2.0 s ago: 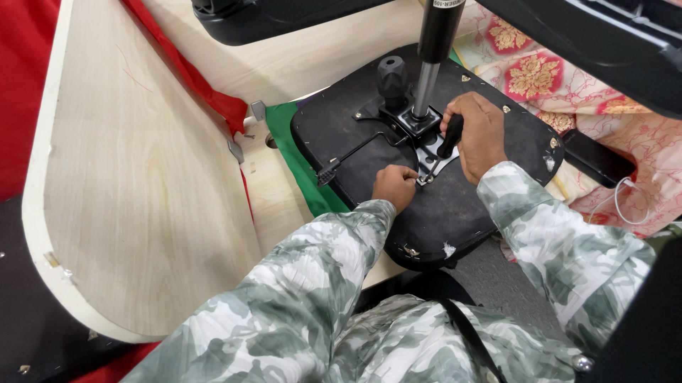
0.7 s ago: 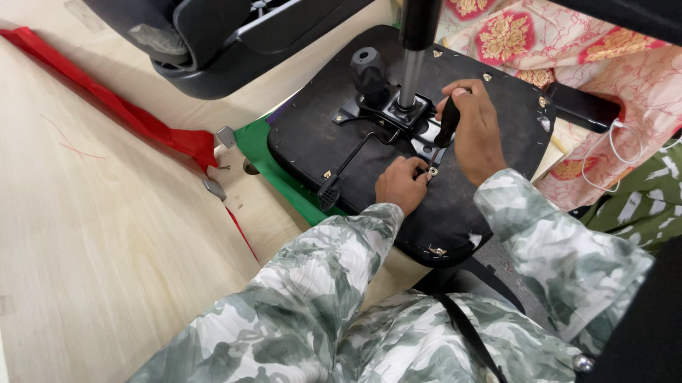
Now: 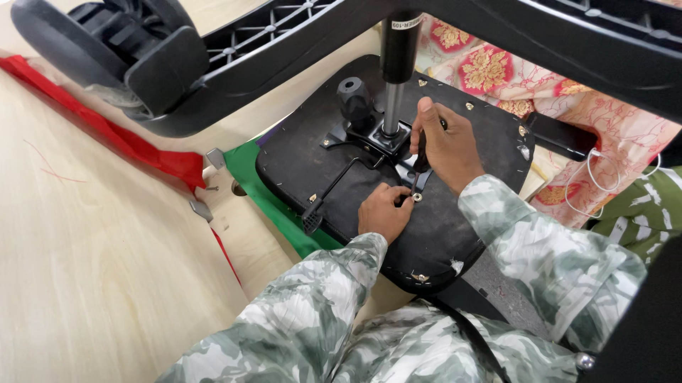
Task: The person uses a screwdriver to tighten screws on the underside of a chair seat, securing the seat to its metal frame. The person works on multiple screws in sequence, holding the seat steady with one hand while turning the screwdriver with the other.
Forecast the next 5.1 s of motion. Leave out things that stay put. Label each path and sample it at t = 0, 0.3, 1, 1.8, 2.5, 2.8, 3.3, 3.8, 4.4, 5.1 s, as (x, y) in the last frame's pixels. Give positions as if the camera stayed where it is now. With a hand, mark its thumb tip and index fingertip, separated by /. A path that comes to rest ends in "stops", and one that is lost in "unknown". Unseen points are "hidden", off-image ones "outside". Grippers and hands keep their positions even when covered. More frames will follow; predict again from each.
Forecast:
black-handled screwdriver: (422, 160) (399, 158) (430, 164) (417, 162) (421, 167) (424, 166) (420, 166) (413, 167) (423, 160) (424, 167)
right hand: (424, 110)/(415, 134) (388, 146)/(386, 150) (444, 107)/(432, 127) (419, 115)/(417, 135) (421, 133)/(430, 140) (433, 119)/(433, 127) (441, 118)/(422, 127) (409, 131)/(423, 141) (436, 114)/(420, 121) (436, 107)/(428, 131)

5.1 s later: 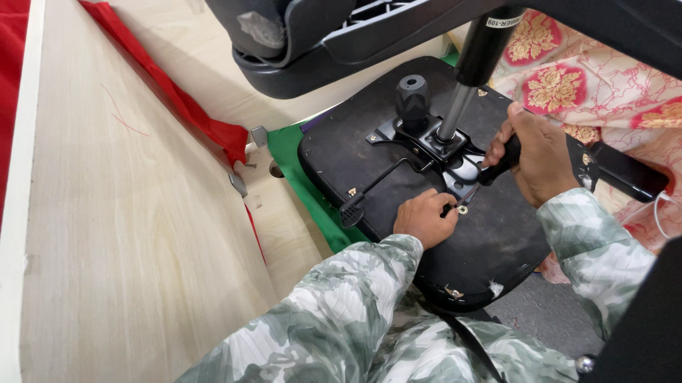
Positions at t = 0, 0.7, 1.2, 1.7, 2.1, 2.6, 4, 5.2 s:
black-handled screwdriver: (492, 171) (465, 171) (487, 169) (480, 167) (488, 171) (492, 167) (482, 168) (472, 167)
right hand: (518, 109)/(504, 134) (464, 135)/(469, 139) (505, 108)/(492, 138) (495, 124)/(486, 136) (500, 126)/(492, 126) (537, 105)/(505, 128) (509, 121)/(489, 135) (481, 125)/(474, 137)

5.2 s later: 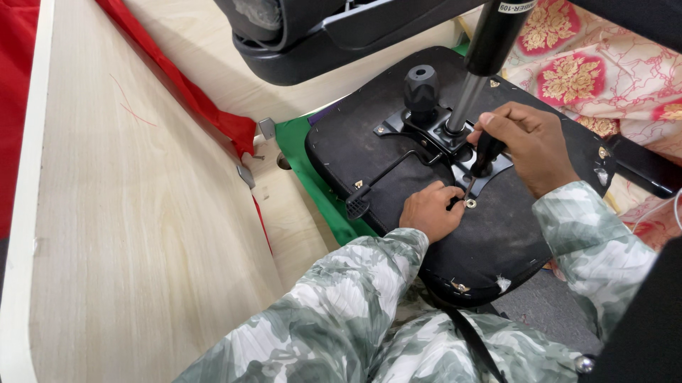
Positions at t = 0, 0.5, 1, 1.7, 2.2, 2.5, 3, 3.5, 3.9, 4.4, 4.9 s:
black-handled screwdriver: (482, 163) (495, 165) (486, 169) (484, 164) (486, 167) (487, 169) (484, 164) (496, 170) (494, 162) (495, 164) (478, 162)
right hand: (491, 120)/(484, 132) (510, 102)/(498, 135) (506, 125)/(505, 140) (499, 104)/(482, 127) (487, 123)/(491, 132) (482, 123)/(477, 128) (500, 110)/(472, 124) (505, 123)/(508, 133) (518, 103)/(495, 118) (499, 115)/(498, 120) (498, 109)/(471, 120)

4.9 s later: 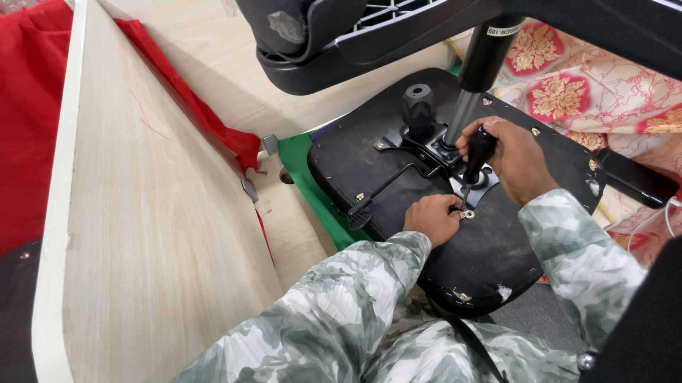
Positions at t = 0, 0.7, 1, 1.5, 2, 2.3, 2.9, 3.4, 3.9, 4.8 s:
right hand: (490, 120)/(465, 131) (475, 121)/(469, 133) (481, 110)/(469, 137) (516, 127)/(493, 131) (498, 120)/(485, 132) (492, 111)/(473, 139) (475, 124)/(473, 138) (506, 108)/(477, 127) (488, 131)/(487, 137) (493, 133)/(477, 145)

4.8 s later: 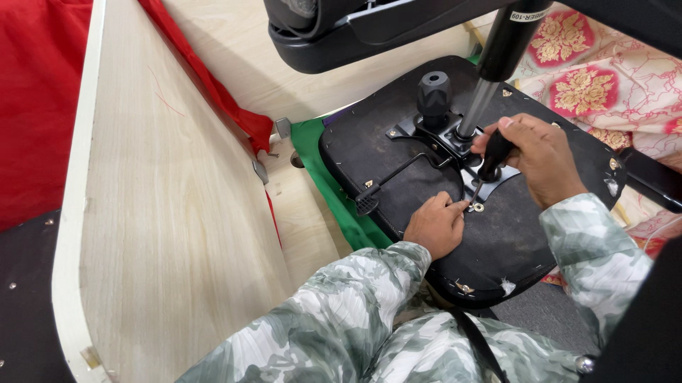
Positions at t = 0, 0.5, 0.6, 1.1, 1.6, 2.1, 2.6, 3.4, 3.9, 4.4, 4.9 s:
black-handled screwdriver: (489, 168) (492, 169) (489, 170) (494, 168) (505, 171) (506, 170) (512, 174) (525, 167) (508, 165) (495, 163) (510, 156)
left hand: (460, 215)/(467, 204) (461, 216)/(468, 204) (461, 216)/(469, 203) (462, 214)/(469, 203) (480, 211)/(479, 203) (472, 213)/(475, 201) (479, 212)/(475, 201) (470, 206)/(469, 202) (478, 205)/(473, 202) stops
right hand: (512, 125)/(493, 137) (493, 121)/(483, 139) (487, 118)/(481, 148) (514, 118)/(502, 133) (512, 120)/(499, 138) (503, 144)/(505, 142) (510, 151)/(517, 151) (573, 115)/(545, 129) (542, 116)/(517, 133) (485, 122)/(479, 138) (543, 99)/(515, 117)

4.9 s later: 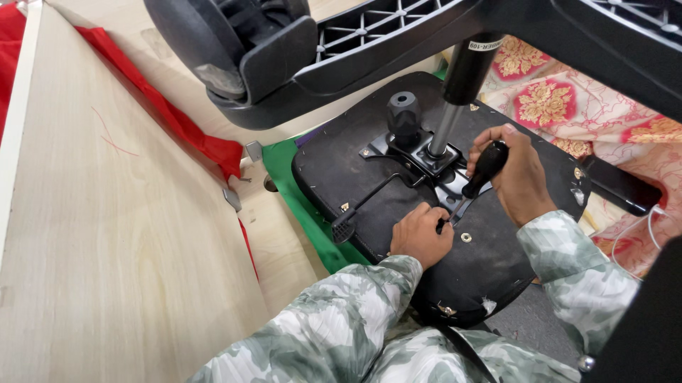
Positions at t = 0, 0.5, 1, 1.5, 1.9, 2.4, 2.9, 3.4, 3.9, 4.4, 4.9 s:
black-handled screwdriver: (476, 183) (457, 190) (462, 185) (451, 196) (471, 190) (466, 192) (454, 197) (464, 190) (460, 186) (461, 188) (468, 186)
right hand: (503, 128)/(478, 145) (447, 152)/(452, 158) (477, 129)/(457, 157) (450, 166)/(449, 169) (475, 146)/(466, 157) (485, 157)/(456, 167) (451, 160)/(457, 170) (471, 134)/(463, 159) (466, 144)/(471, 152) (464, 131)/(456, 160) (479, 145)/(485, 154)

